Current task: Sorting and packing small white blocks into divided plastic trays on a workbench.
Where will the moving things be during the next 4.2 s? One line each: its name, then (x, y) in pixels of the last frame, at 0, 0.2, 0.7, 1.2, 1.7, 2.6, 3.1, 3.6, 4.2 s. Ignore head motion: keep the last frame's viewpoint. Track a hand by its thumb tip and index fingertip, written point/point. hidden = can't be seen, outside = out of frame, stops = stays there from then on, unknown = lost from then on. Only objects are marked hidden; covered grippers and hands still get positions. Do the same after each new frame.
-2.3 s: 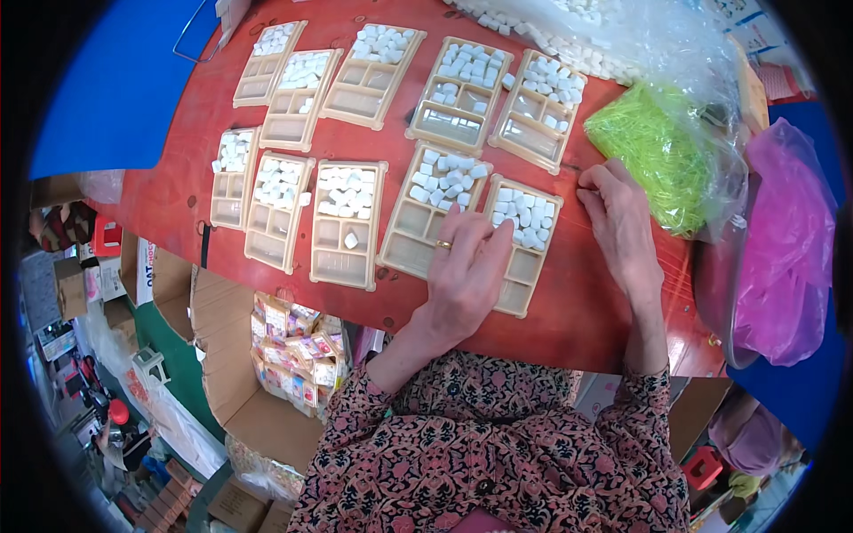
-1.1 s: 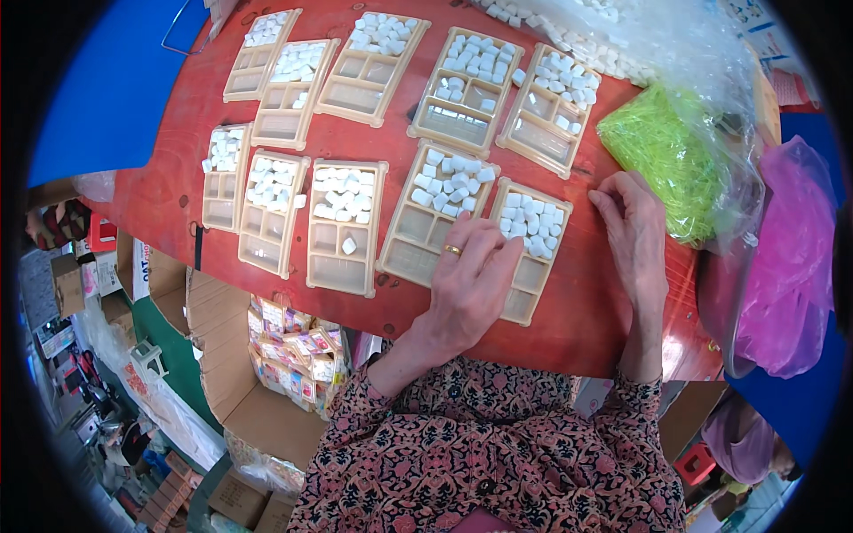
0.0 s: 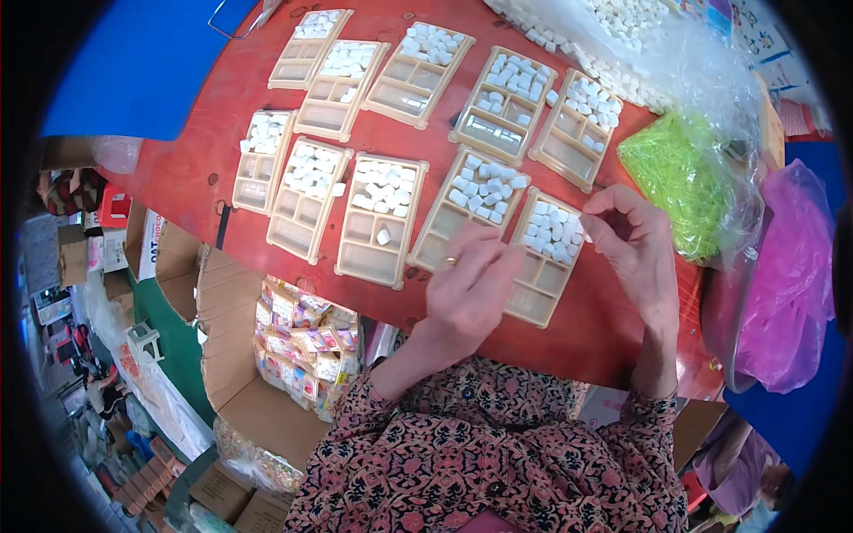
left hand: (508, 268)/(515, 248) (415, 238)/(414, 221) (360, 192)/(356, 178) (359, 200)/(361, 186) (351, 210)/(355, 184) (363, 204)/(360, 186) (364, 201)/(361, 187) (367, 204)/(363, 192) (372, 203)/(369, 187)
right hand: (590, 220)/(593, 219) (546, 234)/(548, 227) (451, 236)/(455, 229) (464, 226)/(469, 225) (453, 220)/(457, 218) (394, 166)/(388, 162) (393, 185)/(392, 182) (384, 201)/(379, 196) (401, 175)/(401, 178)

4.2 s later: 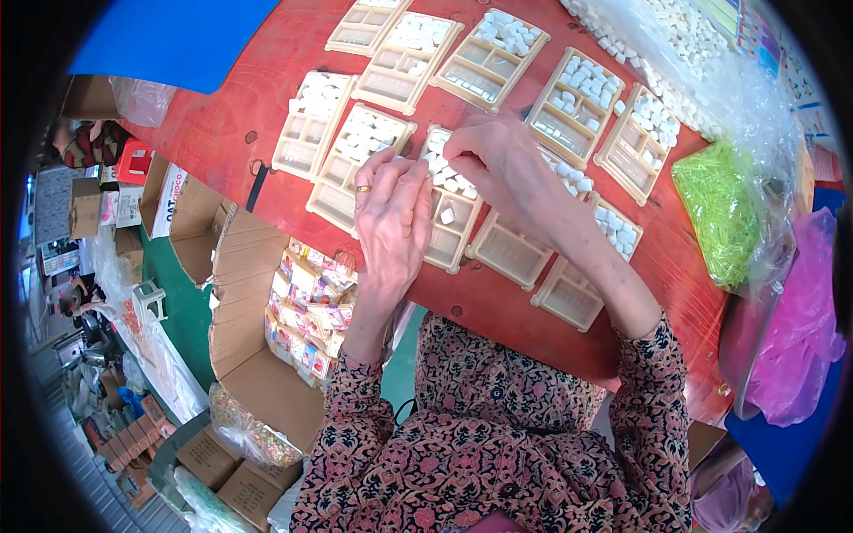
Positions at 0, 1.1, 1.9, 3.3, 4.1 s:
left hand: (426, 182)/(427, 165) (447, 190)/(440, 168) (443, 191)/(439, 173) (452, 199)/(449, 187) (449, 197)/(445, 185)
right hand: (463, 158)/(462, 161) (481, 148)/(476, 150) (492, 171)/(497, 167) (498, 163)/(499, 158) (542, 197)/(544, 200)

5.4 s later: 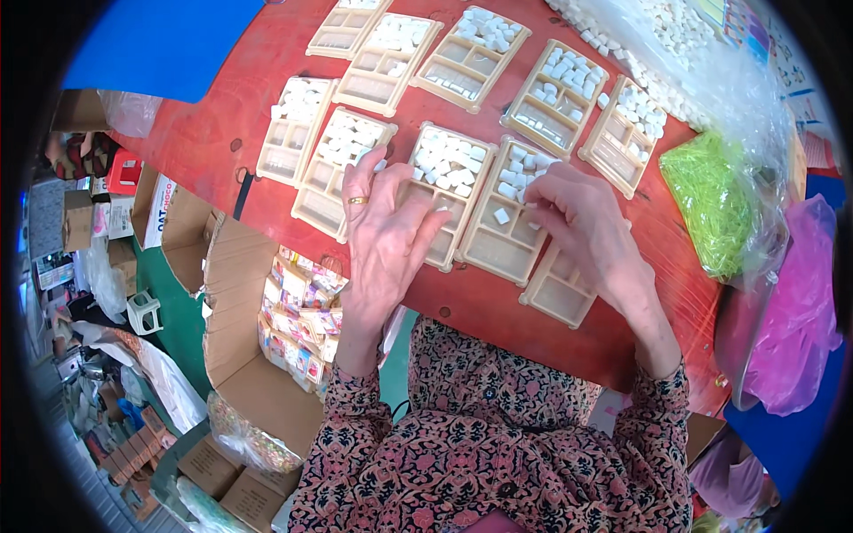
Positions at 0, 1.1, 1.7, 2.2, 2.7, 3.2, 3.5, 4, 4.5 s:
small white block: (441, 211) (452, 169) (448, 164) hidden hidden hidden hidden hidden hidden
small white block: (501, 215) (500, 193) (497, 187) (497, 188) hidden hidden hidden hidden hidden
left hand: (437, 219)/(427, 204) (447, 178)/(441, 166) (438, 171)/(442, 163) (440, 189)/(444, 167) (472, 238)/(457, 150) (427, 207)/(405, 131) (459, 235)/(445, 157) (457, 216)/(440, 140) (328, 156)/(333, 133)
right hand: (538, 212)/(542, 203) (518, 242)/(509, 225) (518, 240)/(507, 220) (516, 240)/(506, 220) (510, 240)/(504, 219) (512, 230)/(502, 209) (503, 224)/(497, 208) stops

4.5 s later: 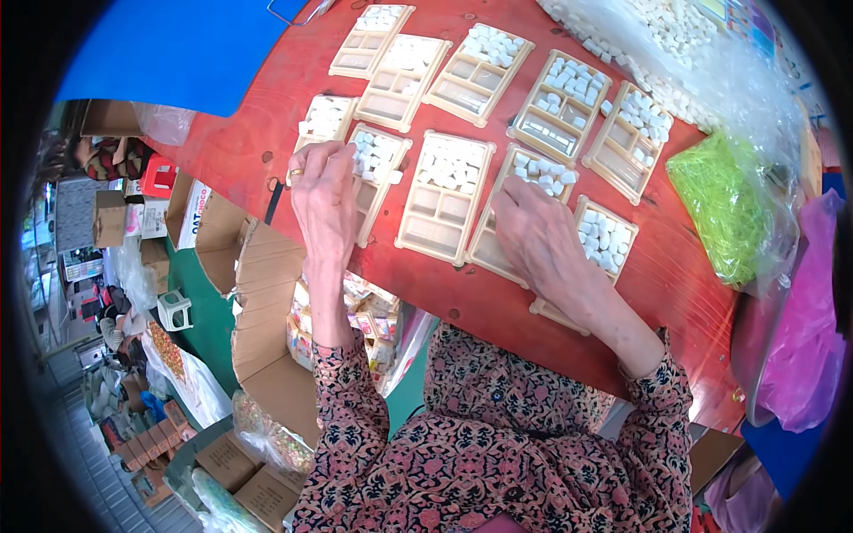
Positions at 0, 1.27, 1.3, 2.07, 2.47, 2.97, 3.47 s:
small white block: (395, 177) (410, 174) (415, 172) (437, 154) (440, 163) (449, 152) hidden
left hand: (350, 168)/(353, 147) (412, 187)/(414, 173) (415, 188)/(418, 173) (426, 178)/(437, 155) (436, 169)/(431, 161) (447, 167)/(452, 153) (439, 162)/(441, 151)

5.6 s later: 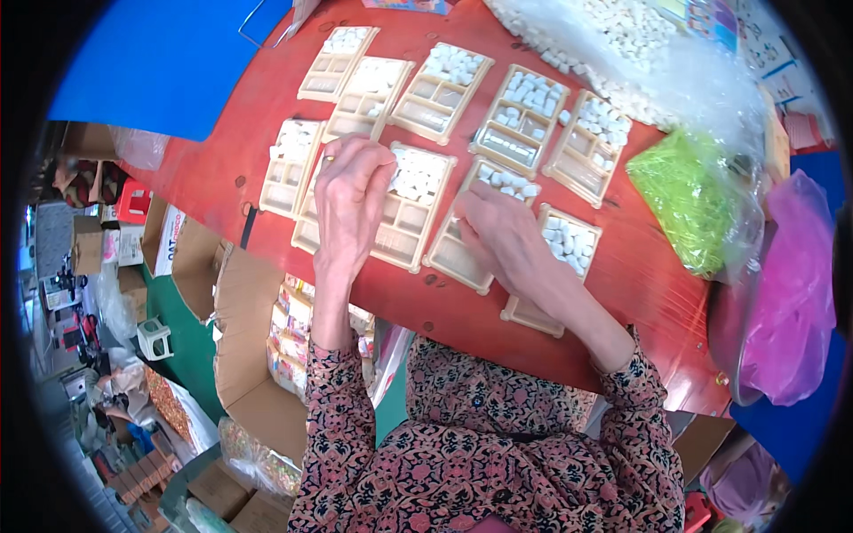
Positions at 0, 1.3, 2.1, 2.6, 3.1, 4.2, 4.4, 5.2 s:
left hand: (388, 164)/(390, 158) (507, 102)/(506, 99) (503, 103)/(509, 102) (620, 11)/(616, 2) outside (390, 230)/(339, 166) (387, 228)/(335, 170) (371, 226)/(317, 172)
right hand: (475, 225)/(477, 220) (560, 115)/(566, 116) (565, 112)/(572, 115) (635, 31)/(634, 29) (582, 96)/(582, 93) (347, 161)/(351, 155) (356, 168)/(352, 162) (364, 176)/(355, 162)

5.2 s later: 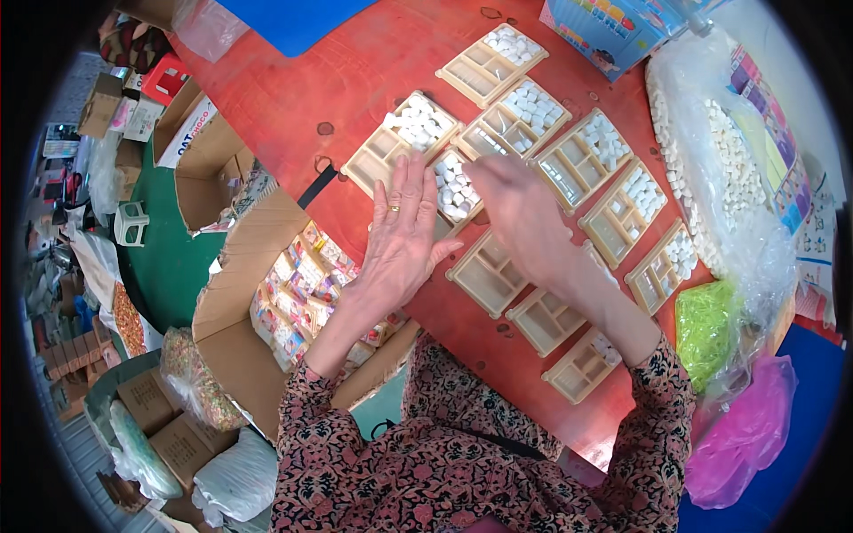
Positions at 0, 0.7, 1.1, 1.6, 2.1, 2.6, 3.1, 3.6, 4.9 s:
left hand: (456, 245)/(428, 168) (457, 255)/(446, 185) (456, 253)/(442, 185) (450, 218)/(443, 151) (501, 69)/(496, 28) (502, 75)/(493, 33) (499, 77)/(497, 41) (490, 75)/(490, 39) (522, 142)/(522, 89)
right hand: (482, 203)/(478, 183) (482, 255)/(470, 204) (471, 253)/(465, 206) (510, 199)/(485, 152) (502, 77)/(508, 42) (519, 79)/(514, 43) (517, 73)/(501, 48) (501, 76)/(490, 55) (558, 119)/(545, 81)

